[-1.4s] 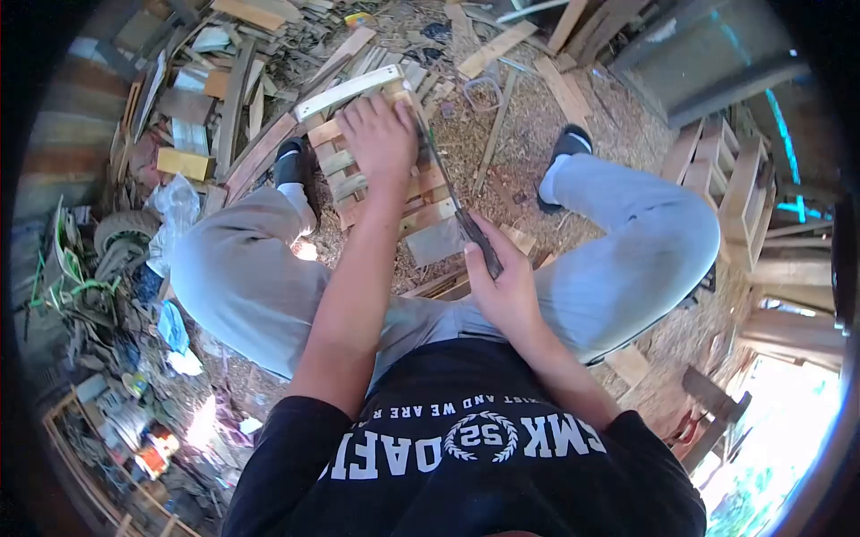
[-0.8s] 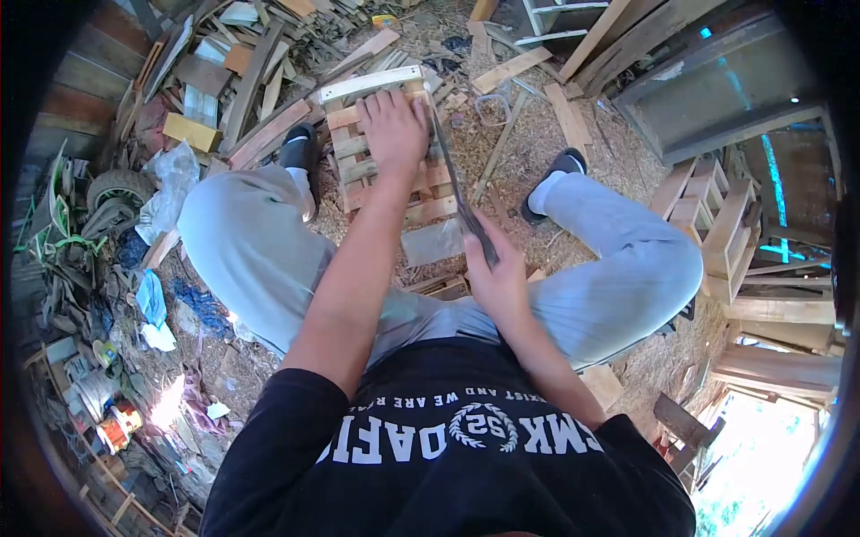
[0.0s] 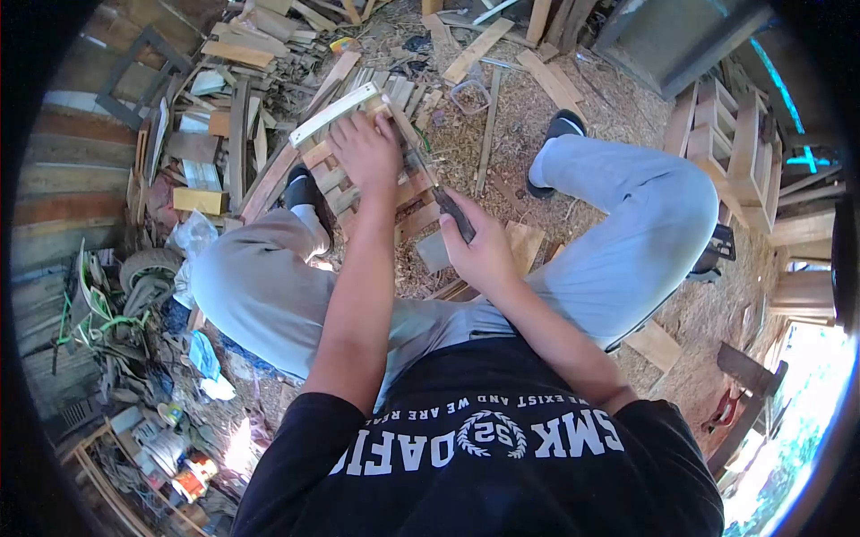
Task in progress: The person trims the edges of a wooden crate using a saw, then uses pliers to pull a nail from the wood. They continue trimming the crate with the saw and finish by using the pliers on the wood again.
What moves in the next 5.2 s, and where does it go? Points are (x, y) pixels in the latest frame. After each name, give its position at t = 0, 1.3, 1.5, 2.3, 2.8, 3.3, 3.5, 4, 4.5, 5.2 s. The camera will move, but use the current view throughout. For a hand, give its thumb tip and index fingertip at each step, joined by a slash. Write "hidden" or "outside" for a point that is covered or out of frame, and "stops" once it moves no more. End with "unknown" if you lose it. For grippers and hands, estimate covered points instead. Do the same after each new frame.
hand saw with dark handle: (433, 181) (441, 196) (451, 204) (448, 200) (431, 181) (450, 202) (451, 204) (438, 175) (458, 198) (441, 174)
right hand: (448, 227)/(451, 200) (449, 244)/(454, 212) (463, 248)/(466, 218) (465, 239)/(467, 211) (448, 221)/(450, 197) (466, 244)/(470, 211) (468, 254)/(471, 222) (450, 213)/(452, 190) (473, 237)/(475, 212) (455, 210)/(454, 189)

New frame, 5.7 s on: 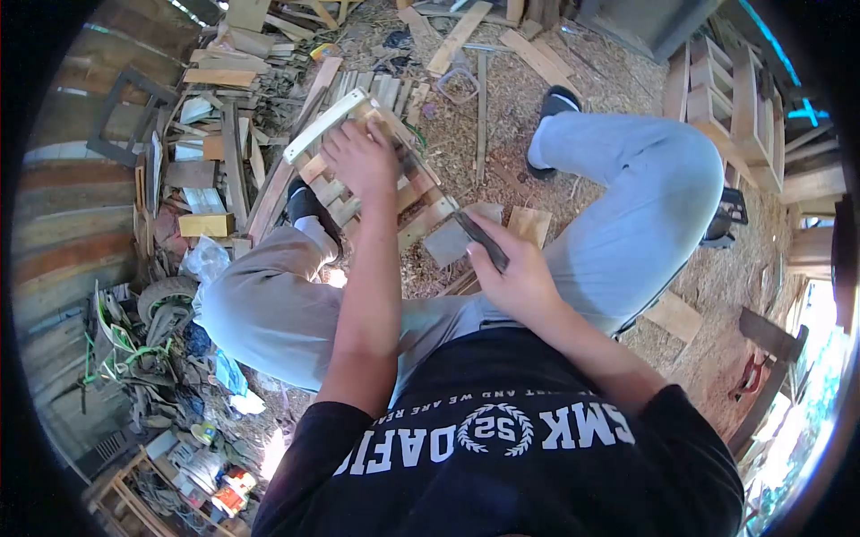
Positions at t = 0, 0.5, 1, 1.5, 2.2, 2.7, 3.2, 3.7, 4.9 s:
hand saw with dark handle: (449, 204) (425, 182) (436, 206) (447, 215) (450, 205) (450, 210) (433, 188) (436, 187) (440, 193)
right hand: (471, 243)/(470, 210) (453, 226)/(454, 199) (467, 250)/(459, 224) (472, 258)/(463, 235) (482, 246)/(471, 223) (477, 247)/(468, 225) (459, 223)/(447, 206) (460, 221)/(450, 201) (464, 224)/(455, 201)

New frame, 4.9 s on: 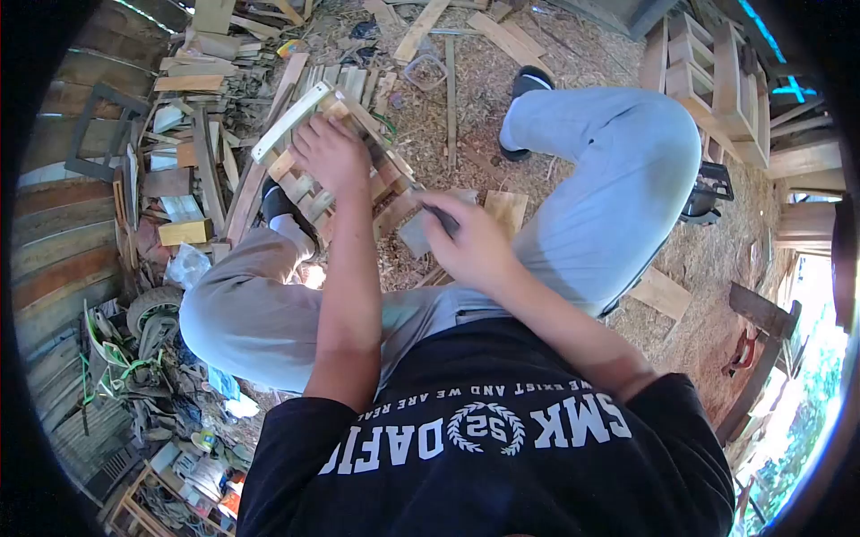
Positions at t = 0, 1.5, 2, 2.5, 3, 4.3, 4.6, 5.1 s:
hand saw with dark handle: (399, 184) (395, 173) (417, 194) (398, 178) (393, 171) (391, 183) (397, 167) (415, 185)
right hand: (425, 214)/(416, 192) (426, 213)/(418, 188) (437, 242)/(430, 217) (422, 222)/(414, 200) (418, 207)/(411, 188) (426, 234)/(417, 214) (435, 214)/(430, 195) (442, 226)/(434, 204)

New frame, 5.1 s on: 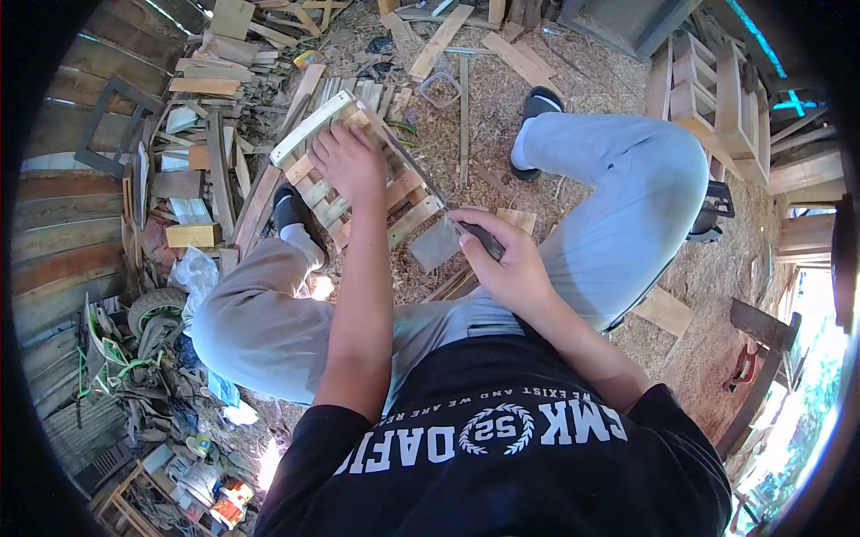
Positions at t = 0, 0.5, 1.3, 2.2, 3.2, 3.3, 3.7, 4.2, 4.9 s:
hand saw with dark handle: (438, 199) (435, 206) (417, 183) (422, 165) (427, 183) (431, 180) (420, 190) (440, 185) (424, 174)
right hand: (463, 239)/(455, 217) (460, 244)/(450, 223) (441, 215)/(435, 204) (427, 208)/(423, 200) (444, 226)/(447, 199) (446, 215)/(446, 193) (435, 241)/(440, 207) (463, 229)/(466, 197) (441, 218)/(446, 196)

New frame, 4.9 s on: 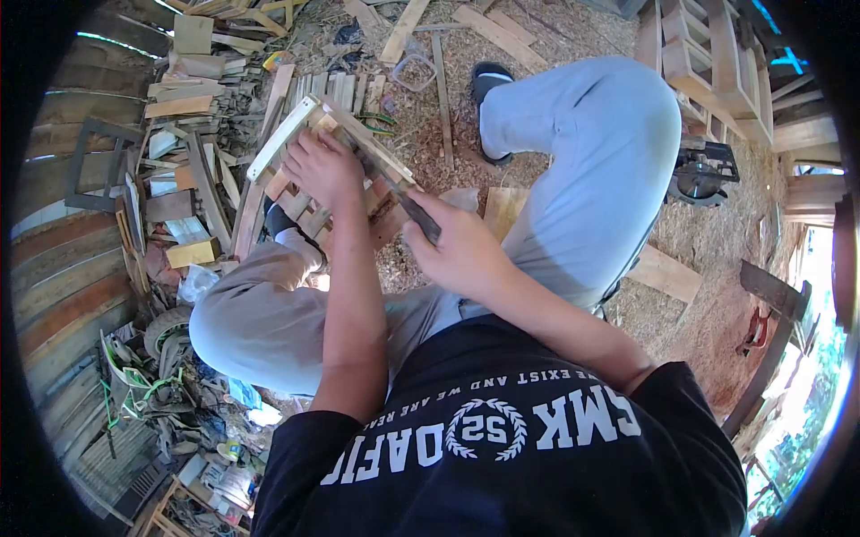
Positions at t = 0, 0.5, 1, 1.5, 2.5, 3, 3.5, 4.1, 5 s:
hand saw with dark handle: (390, 181) (402, 200) (404, 200) (401, 198) (397, 198) (392, 193) (397, 196) (395, 189) (421, 218)
left hand: (323, 133)/(307, 133) (323, 132)/(309, 133) (325, 131)/(307, 130) (327, 131)/(310, 131) (324, 132)/(308, 132) (324, 130)/(308, 132) (331, 127)/(317, 129) (350, 153)/(337, 147) (339, 136)/(335, 141)
right hand: (412, 227)/(418, 200) (421, 249)/(423, 212) (426, 243)/(424, 204) (423, 234)/(420, 198) (422, 236)/(422, 205) (417, 230)/(414, 200) (420, 232)/(421, 203) (425, 231)/(423, 201) (450, 267)/(449, 228)

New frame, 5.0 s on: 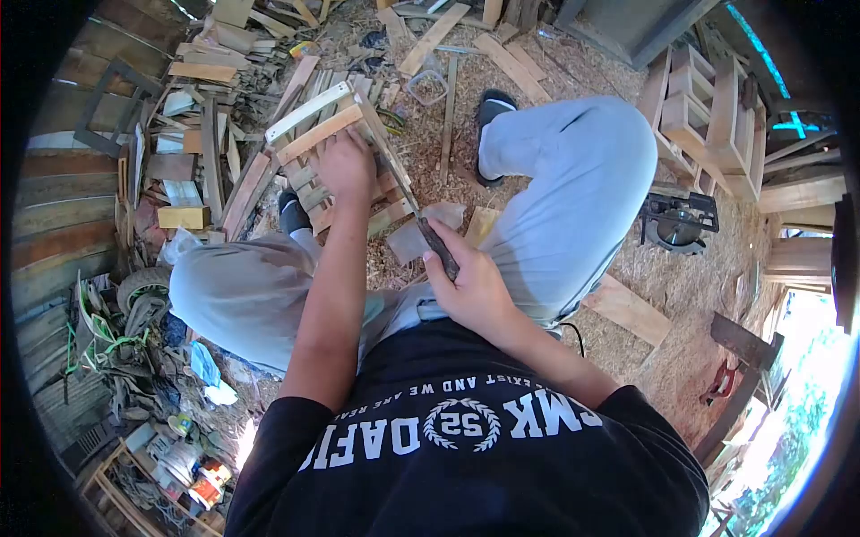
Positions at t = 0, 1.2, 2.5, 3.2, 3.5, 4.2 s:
hand saw with dark handle: (411, 208) (386, 202) (396, 197) (395, 198) (397, 203) (393, 187)
right hand: (429, 255)/(434, 222) (403, 242)/(410, 219) (414, 233)/(417, 211) (411, 239)/(417, 215) (415, 245)/(420, 221) (405, 228)/(413, 205)

